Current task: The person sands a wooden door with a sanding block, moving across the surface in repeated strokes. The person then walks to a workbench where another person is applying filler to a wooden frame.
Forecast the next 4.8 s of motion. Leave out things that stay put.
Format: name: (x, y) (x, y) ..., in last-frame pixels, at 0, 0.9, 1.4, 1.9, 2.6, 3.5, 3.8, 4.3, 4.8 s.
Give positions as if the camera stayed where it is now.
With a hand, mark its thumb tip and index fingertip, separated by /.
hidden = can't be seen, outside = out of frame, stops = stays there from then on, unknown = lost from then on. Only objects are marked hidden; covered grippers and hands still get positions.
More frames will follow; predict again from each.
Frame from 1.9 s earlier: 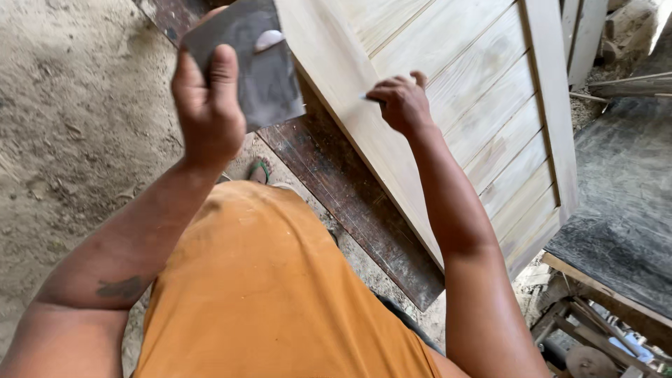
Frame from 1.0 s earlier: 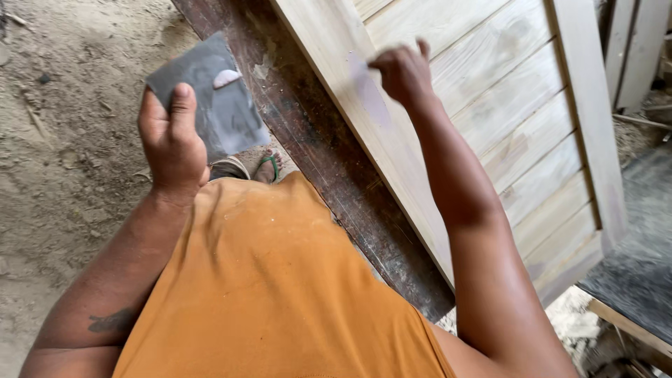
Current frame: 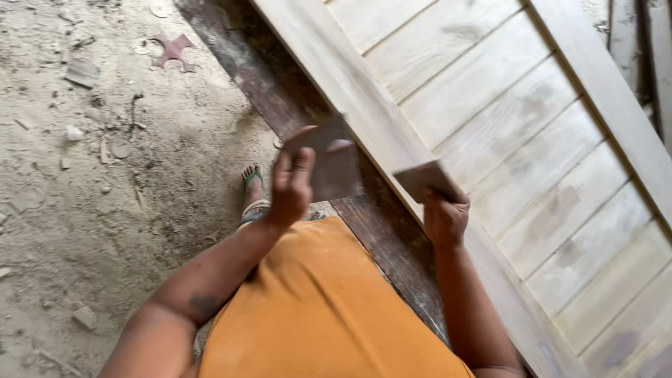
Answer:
wide metal putty scraper plate: (326, 160) outside outside outside (78, 14) (91, 50) (103, 95) (85, 104) (91, 128)
small metal putty scraper blade: (425, 181) outside outside outside outside outside outside outside outside
left hand: (305, 149)/(312, 133) outside outside outside (66, 7)/(64, 5) (80, 43)/(77, 40) (91, 82)/(95, 94) (74, 93)/(80, 104) (79, 118)/(86, 128)
right hand: (429, 191)/(426, 178) outside outside outside outside outside outside outside outside

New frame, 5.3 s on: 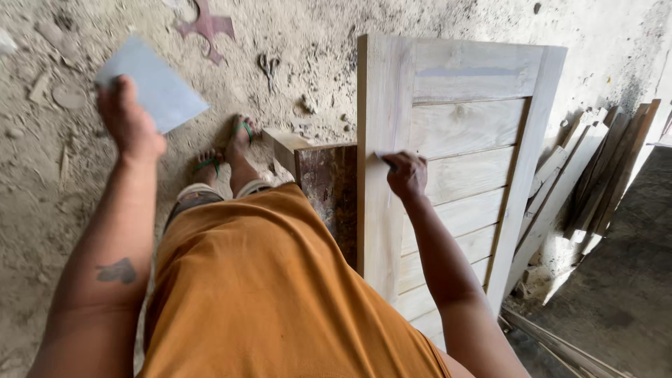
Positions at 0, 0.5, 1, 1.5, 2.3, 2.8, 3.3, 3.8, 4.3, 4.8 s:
wide metal putty scraper plate: (150, 86) (306, 118) (289, 172) (332, 210) (427, 237) (404, 95) (94, 234) (158, 167) (106, 243) (113, 284)
small metal putty scraper blade: (386, 159) (394, 185) (330, 233) (381, 234) (462, 237) (410, 145) (394, 138) (392, 203) (407, 68) (395, 106)
left hand: (120, 77)/(125, 70) (278, 120)/(282, 108) (252, 167)/(267, 156) (307, 196)/(320, 179) (427, 224)/(447, 203) (389, 108)/(377, 124) (87, 218)/(78, 222) (144, 166)/(129, 156) (101, 239)/(93, 237) (98, 272)/(90, 269)
right hand: (396, 162)/(384, 158) (387, 202)/(409, 185) (372, 255)/(365, 215) (352, 202)/(324, 189) (466, 240)/(468, 243) (415, 151)/(414, 140) (404, 148)/(392, 138) (393, 216)/(384, 206) (418, 80)/(405, 79) (399, 109)/(389, 115)

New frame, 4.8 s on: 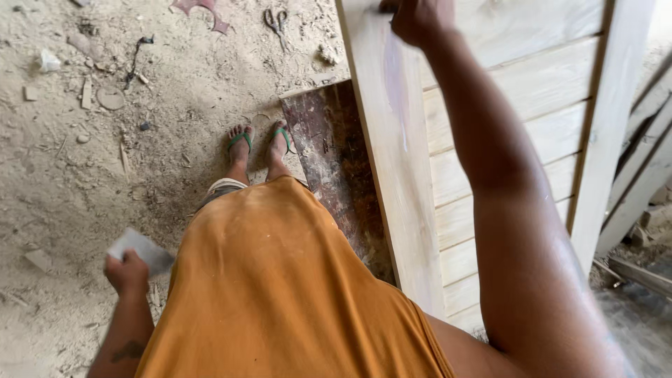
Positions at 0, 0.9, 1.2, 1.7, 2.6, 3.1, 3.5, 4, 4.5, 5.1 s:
wide metal putty scraper plate: (142, 253) (132, 200) (125, 212) (47, 196) outside outside outside outside outside outside
small metal putty scraper blade: (386, 7) (407, 182) (398, 149) (403, 174) outside outside outside outside outside (437, 120)
left hand: (124, 244)/(121, 241) (119, 193)/(116, 191) (113, 202)/(110, 201) (24, 183)/(24, 178) outside outside outside outside outside outside
right hand: (392, 10)/(383, 24) (425, 180)/(407, 171) (398, 158)/(398, 143) (421, 154)/(418, 161) outside outside outside outside outside (436, 120)/(433, 118)

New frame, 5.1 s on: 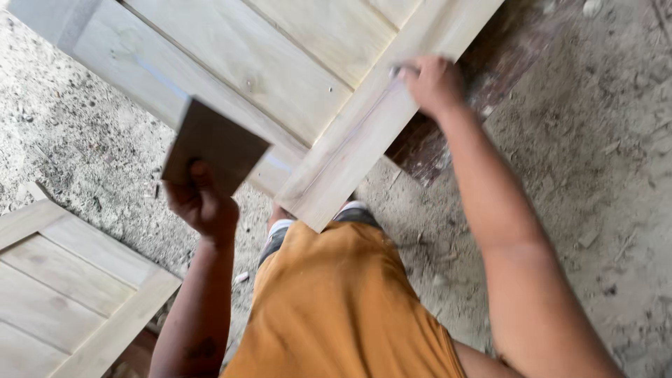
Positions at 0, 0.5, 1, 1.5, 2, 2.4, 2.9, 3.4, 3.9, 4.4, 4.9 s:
wide metal putty scraper plate: (215, 147) (146, 309) (153, 178) (143, 279) (191, 173) (155, 256) (134, 265) (123, 200) (114, 253) (121, 235) (145, 258)
small metal putty scraper blade: (401, 71) (376, 73) (405, 36) (365, 108) (293, 206) (322, 182) (359, 153) (304, 240) (286, 220) (304, 168) (220, 297)
left hand: (197, 172)/(185, 156) (129, 301)/(122, 295) (134, 176)/(137, 171) (137, 257)/(135, 258) (178, 168)/(180, 166) (154, 241)/(150, 248) (131, 247)/(130, 247) (114, 195)/(120, 193) (111, 241)/(113, 238) (112, 227)/(117, 228) (127, 251)/(136, 233)
right hand: (404, 73)/(400, 74) (374, 85)/(377, 75) (402, 41)/(402, 34) (366, 109)/(362, 101) (300, 206)/(296, 200) unknown

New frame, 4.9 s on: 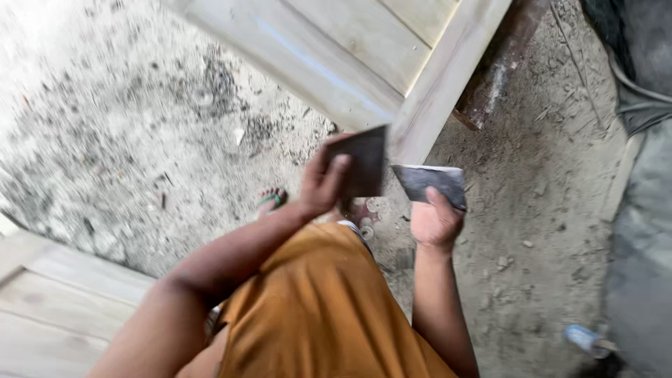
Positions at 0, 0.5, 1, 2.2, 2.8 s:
wide metal putty scraper plate: (357, 163) (584, 229) outside outside outside
small metal putty scraper blade: (430, 185) (599, 264) (656, 239) outside outside
left hand: (340, 159)/(344, 143) (582, 212)/(579, 207) outside outside outside
right hand: (428, 197)/(433, 177) (628, 256)/(604, 225) outside/(666, 198) outside outside

